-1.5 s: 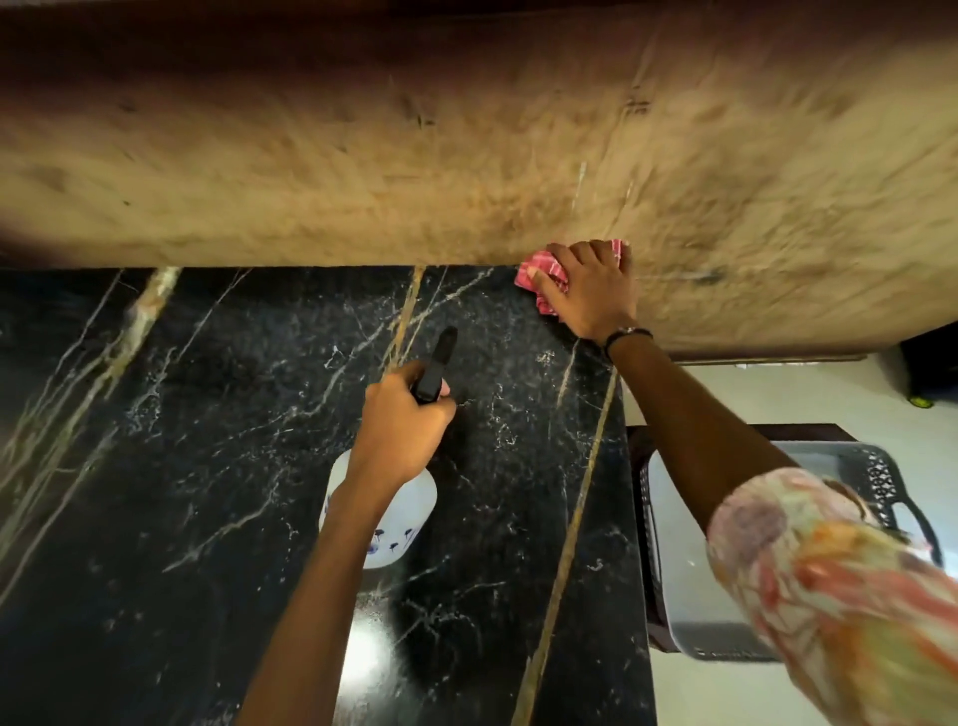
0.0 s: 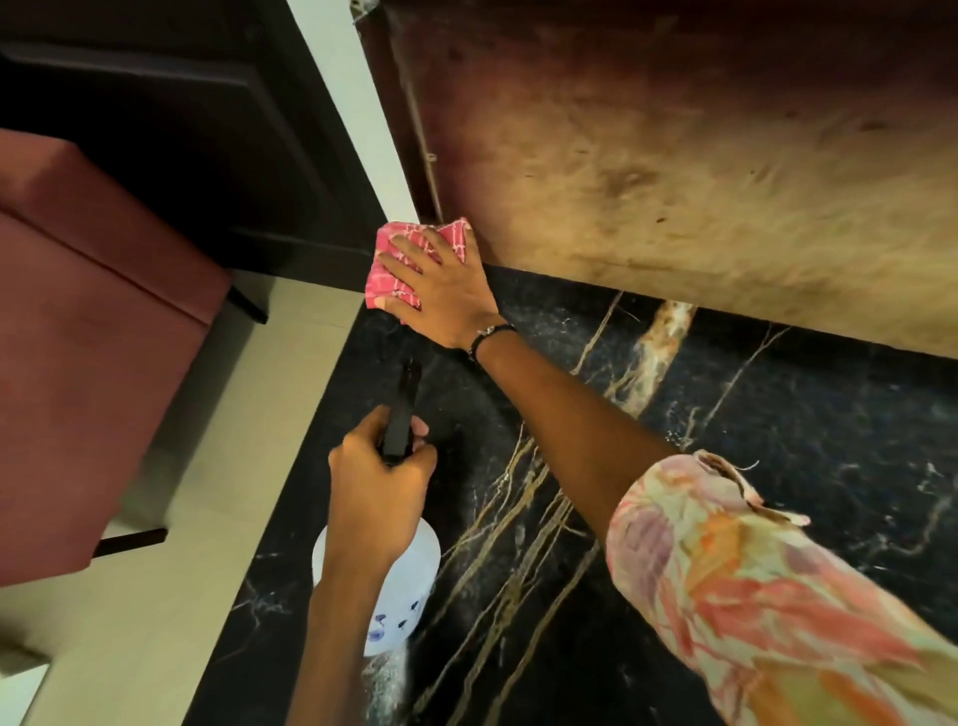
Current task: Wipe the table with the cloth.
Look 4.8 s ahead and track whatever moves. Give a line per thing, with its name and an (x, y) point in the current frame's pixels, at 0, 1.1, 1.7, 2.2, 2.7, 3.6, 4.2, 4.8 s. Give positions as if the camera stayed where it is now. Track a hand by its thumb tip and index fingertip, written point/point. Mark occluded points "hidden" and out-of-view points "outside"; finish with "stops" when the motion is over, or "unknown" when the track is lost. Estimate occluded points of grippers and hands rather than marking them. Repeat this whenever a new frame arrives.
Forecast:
pink checked cloth: (412, 262) (670, 430) (350, 287) (283, 454) (268, 509) outside outside outside
white spray bottle with black nozzle: (380, 551) outside (134, 662) (94, 708) outside outside outside outside
left hand: (420, 444)/(430, 435) (497, 684)/(506, 672) (196, 544)/(197, 538) (154, 595)/(160, 580) outside/(77, 705) outside outside outside
right hand: (386, 300)/(385, 252) (623, 481)/(625, 416) (316, 315)/(346, 284) (238, 496)/(291, 472) (227, 556)/(269, 515) outside outside outside

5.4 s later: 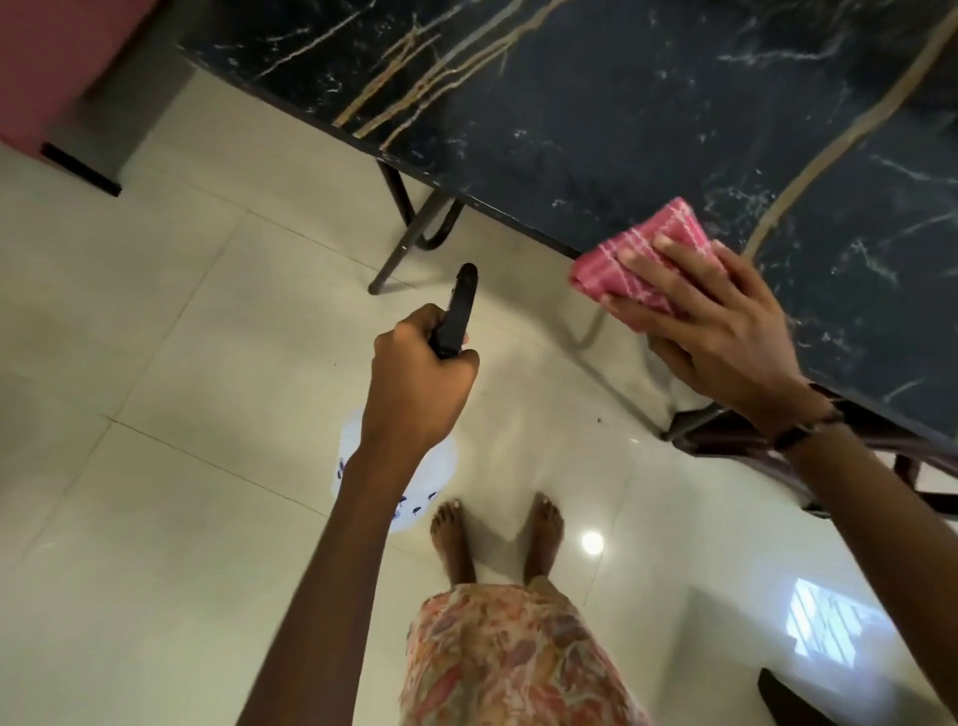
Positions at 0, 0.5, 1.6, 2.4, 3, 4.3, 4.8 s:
pink checked cloth: (648, 263) (863, 361) outside outside outside outside outside
white spray bottle with black nozzle: (404, 442) (586, 500) (893, 576) outside outside outside outside
left hand: (456, 355)/(453, 343) (646, 417)/(648, 405) outside/(949, 495) outside outside outside outside
right hand: (648, 316)/(614, 277) (827, 397)/(798, 365) outside outside outside outside (935, 57)/(870, 55)

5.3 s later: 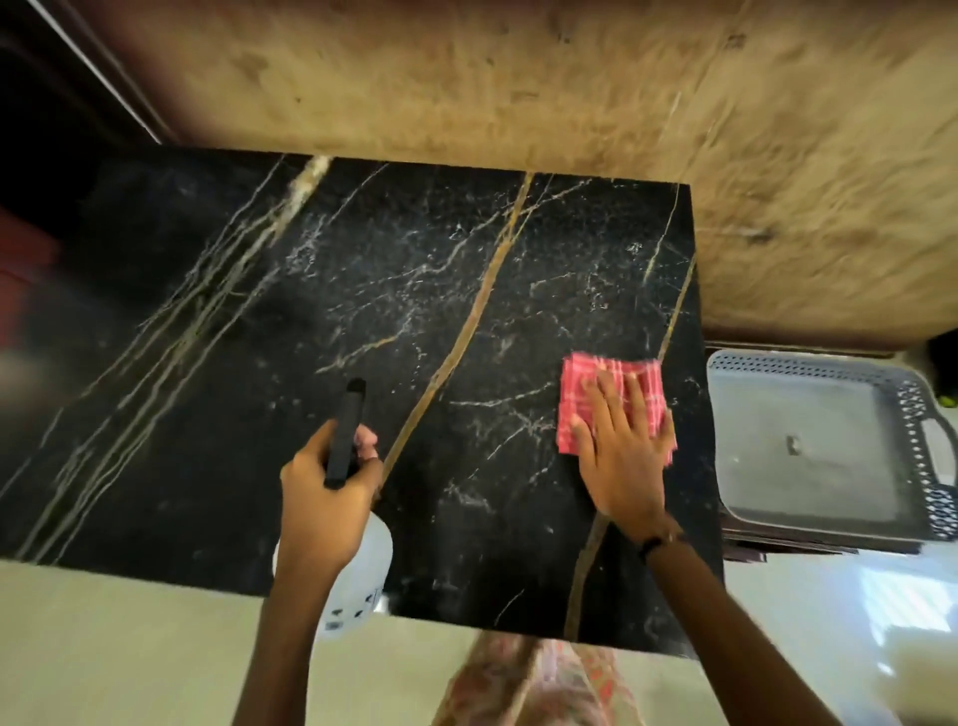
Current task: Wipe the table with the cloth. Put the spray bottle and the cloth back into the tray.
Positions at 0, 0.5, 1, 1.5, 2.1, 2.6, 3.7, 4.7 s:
pink checked cloth: (611, 404) (364, 553) outside (64, 464) (85, 462) stops
white spray bottle with black nozzle: (337, 546) (38, 710) outside outside outside outside (787, 431) (790, 448)
left hand: (374, 455)/(379, 444) (74, 584)/(64, 572) outside outside outside outside (919, 433)/(774, 358) (789, 467)/(765, 438)
right hand: (579, 420)/(590, 386) (324, 575)/(348, 534) outside (28, 492)/(73, 469) outside outside (770, 432)/(796, 387) (777, 455)/(796, 433)

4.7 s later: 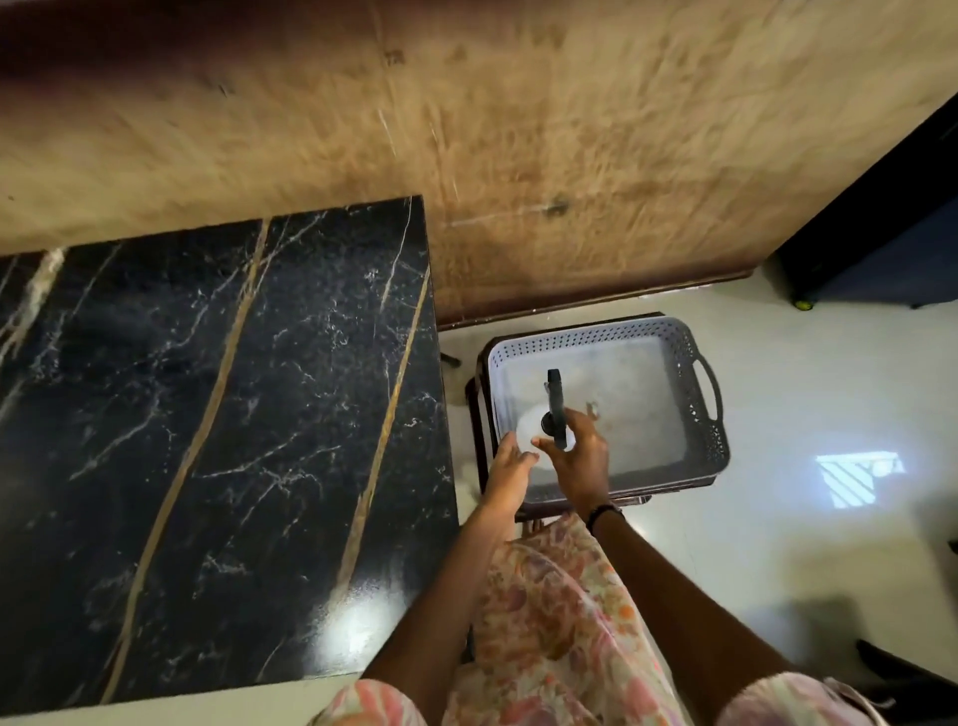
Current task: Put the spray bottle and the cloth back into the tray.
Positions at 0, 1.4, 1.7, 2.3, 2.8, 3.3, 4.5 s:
pink checked cloth: outside outside outside outside outside outside (681, 420)
white spray bottle with black nozzle: (545, 433) (537, 414) (537, 414) hidden hidden hidden (547, 409)
left hand: (533, 456)/(524, 428) (254, 498)/(257, 469) outside outside outside outside (601, 428)/(593, 406)
right hand: (533, 443)/(549, 417) (296, 452)/(272, 454) (60, 532)/(50, 539) outside outside outside (680, 422)/(689, 404)

